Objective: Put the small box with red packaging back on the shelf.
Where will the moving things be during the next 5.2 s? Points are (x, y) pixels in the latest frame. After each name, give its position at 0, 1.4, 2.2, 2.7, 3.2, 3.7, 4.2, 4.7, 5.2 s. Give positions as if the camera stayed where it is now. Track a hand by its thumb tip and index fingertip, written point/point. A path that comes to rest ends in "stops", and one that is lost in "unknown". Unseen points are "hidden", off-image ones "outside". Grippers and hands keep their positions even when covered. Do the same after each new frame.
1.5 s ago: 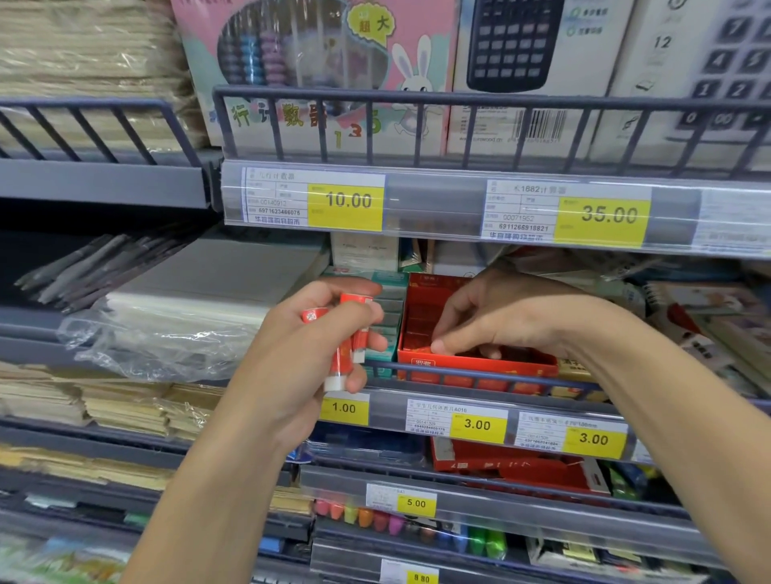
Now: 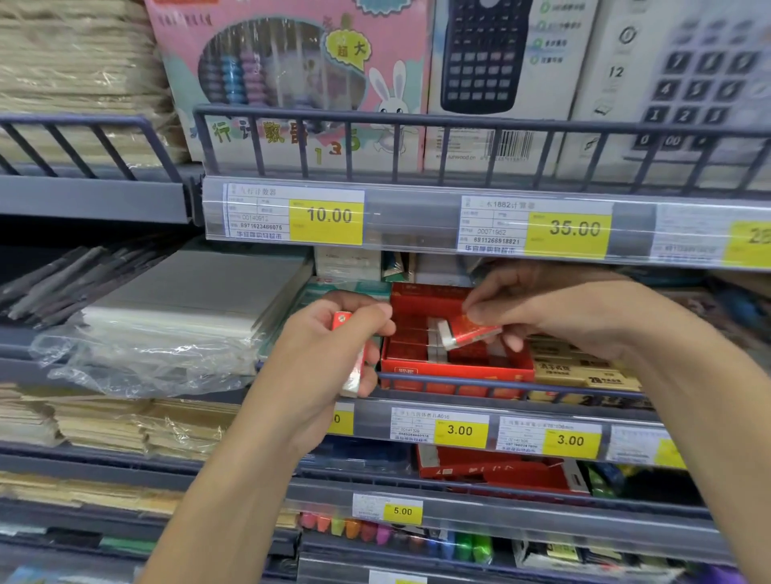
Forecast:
small red and white eraser: (353, 371) (367, 350) (400, 313) (430, 312) (415, 318) (414, 321) (413, 325) (413, 325) hidden
small red and white eraser: (341, 320) (335, 314) (337, 320) (325, 322) (358, 307) (384, 312) (468, 308) (458, 320) (451, 333)
left hand: (389, 311)/(390, 319) (373, 303)/(373, 307) (374, 293)/(377, 315) (345, 325)/(340, 296) (371, 322)/(365, 291) (378, 317)/(373, 302) (433, 373)/(418, 357) (429, 375)/(413, 362) (371, 362)/(384, 336)
right hand: (469, 319)/(467, 318) (443, 365)/(462, 358) (421, 306)/(413, 297) (434, 308)/(430, 298) (419, 314)/(410, 303) (411, 329)/(389, 286) (464, 309)/(463, 299) (456, 323)/(451, 314) (477, 333)/(469, 317)

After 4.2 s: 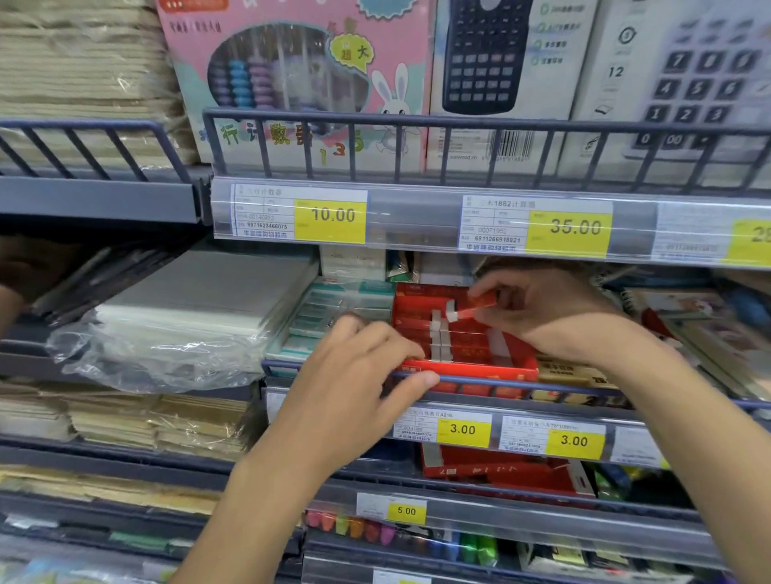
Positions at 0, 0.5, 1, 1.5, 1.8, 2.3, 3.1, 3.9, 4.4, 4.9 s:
small red and white eraser: (471, 308) (462, 320) (453, 332) hidden hidden hidden hidden hidden hidden hidden
left hand: (435, 372)/(421, 356) (432, 374)/(416, 361) (374, 359)/(386, 334) outside outside outside outside outside outside outside
right hand: (468, 309)/(467, 299) (460, 323)/(455, 314) (479, 332)/(471, 316) outside outside unknown

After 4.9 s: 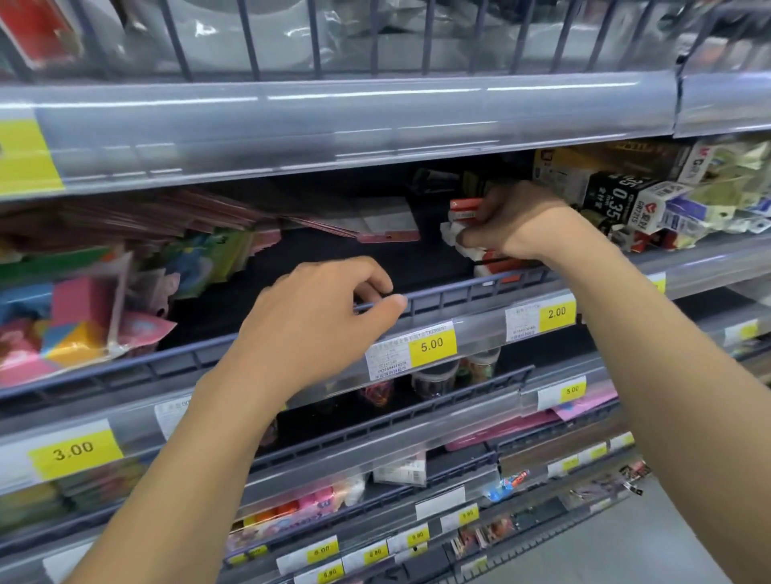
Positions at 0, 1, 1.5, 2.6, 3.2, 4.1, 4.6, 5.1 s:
bunch of red and white erasers: (470, 231) (378, 226) (381, 241) (376, 239) (381, 230) (377, 239) stops
left hand: (403, 295)/(390, 296) (400, 234)/(394, 202) (410, 256)/(415, 228) (408, 248)/(408, 228) (431, 231)/(425, 218) (411, 245)/(417, 214) (405, 243)/(405, 225) (402, 251)/(404, 232)
right hand: (455, 237)/(483, 243) (454, 224)/(448, 220) (468, 276)/(486, 271) (451, 241)/(489, 249) (417, 198)/(411, 217) (459, 232)/(447, 205) (424, 215)/(432, 216) (415, 216)/(414, 210)

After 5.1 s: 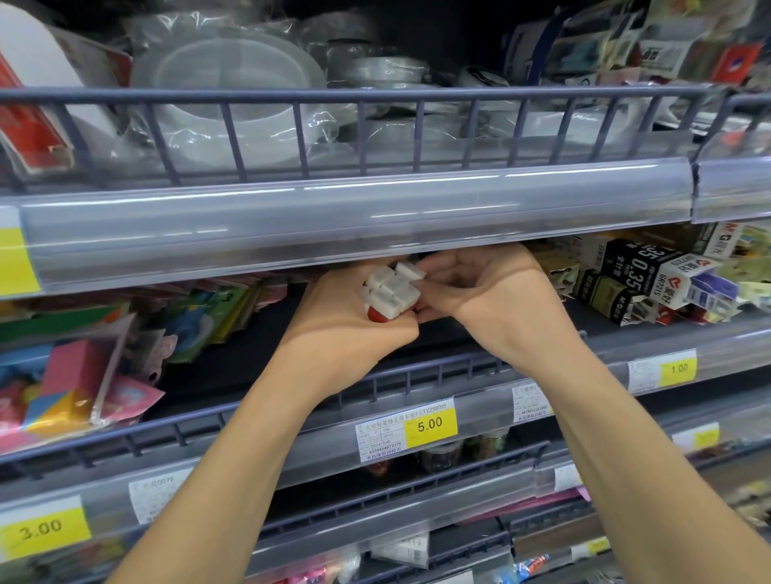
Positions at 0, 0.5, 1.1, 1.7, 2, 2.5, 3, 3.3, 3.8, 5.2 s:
bunch of red and white erasers: (389, 294) (384, 299) (374, 286) (367, 284) (368, 286) (370, 289) (373, 290) (373, 288) (371, 394) hidden
small red and white eraser: hidden hidden hidden hidden hidden (470, 289) (466, 292) (455, 299) (459, 368) outside
left hand: (400, 324)/(403, 305) (400, 328)/(410, 285) (403, 309)/(412, 280) (410, 294)/(405, 284) (392, 311)/(394, 314) (391, 317)/(391, 314) (394, 318)/(394, 307) (395, 314)/(395, 312) (422, 428)/(411, 362) outside
right hand: (416, 288)/(415, 281) (482, 272)/(471, 260) (439, 292)/(440, 273) (386, 337)/(397, 296) (434, 287)/(429, 265) (468, 302)/(457, 269) (462, 309)/(462, 291) (457, 310)/(456, 294) (465, 395)/(456, 365) outside

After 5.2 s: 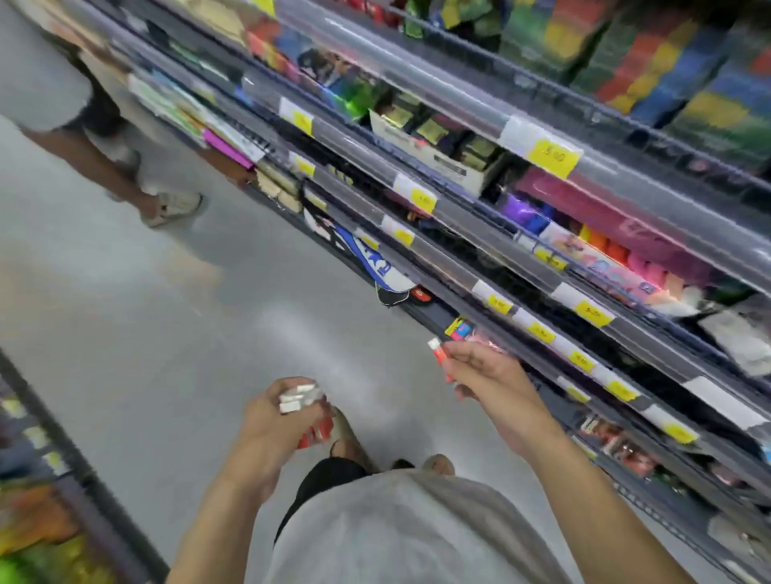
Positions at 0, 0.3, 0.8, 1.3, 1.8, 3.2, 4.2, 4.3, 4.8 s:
bunch of red and white erasers: (304, 407) (195, 364) (143, 230) (87, 28) outside outside outside outside outside
small red and white eraser: (441, 356) (335, 315) (283, 220) (214, 38) outside outside hidden hidden hidden
left hand: (329, 406)/(315, 390) (216, 363)/(213, 350) (161, 226)/(156, 220) (98, 21)/(109, 24) outside outside outside outside outside
right hand: (441, 361)/(435, 351) (338, 325)/(331, 313) (280, 222)/(284, 223) (220, 50)/(212, 31) outside outside outside outside outside

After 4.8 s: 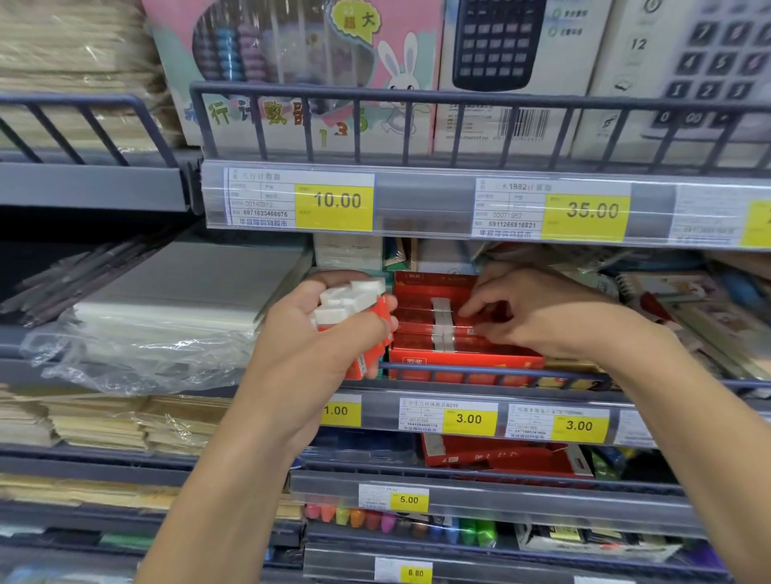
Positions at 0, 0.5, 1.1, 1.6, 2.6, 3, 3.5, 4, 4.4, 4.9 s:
bunch of red and white erasers: (355, 313) (375, 328) (325, 327) (350, 335) (350, 332) (365, 329) (371, 333) (383, 333) (389, 348) (360, 338)
small red and white eraser: hidden hidden hidden hidden (485, 312) (468, 339) (469, 335) (468, 337) hidden hidden
small red and white eraser: hidden hidden hidden hidden hidden hidden (389, 336) (403, 336) (425, 360) (430, 338)
left hand: (393, 322)/(382, 281) (415, 346)/(403, 319) (365, 337)/(355, 311) (385, 351)/(377, 327) (392, 352)/(387, 316) (401, 341)/(398, 319) (409, 337)/(398, 312) (424, 330)/(412, 312) (454, 361)/(438, 342) (424, 336)/(409, 334)
right hand: (472, 329)/(455, 314) (410, 328)/(377, 297) (423, 334)/(426, 315) (412, 329)/(408, 321) (477, 311)/(471, 294) (459, 339)/(451, 323) (461, 342)/(455, 322) (461, 341)/(453, 333) (435, 333)/(406, 316) (450, 348)/(429, 323)

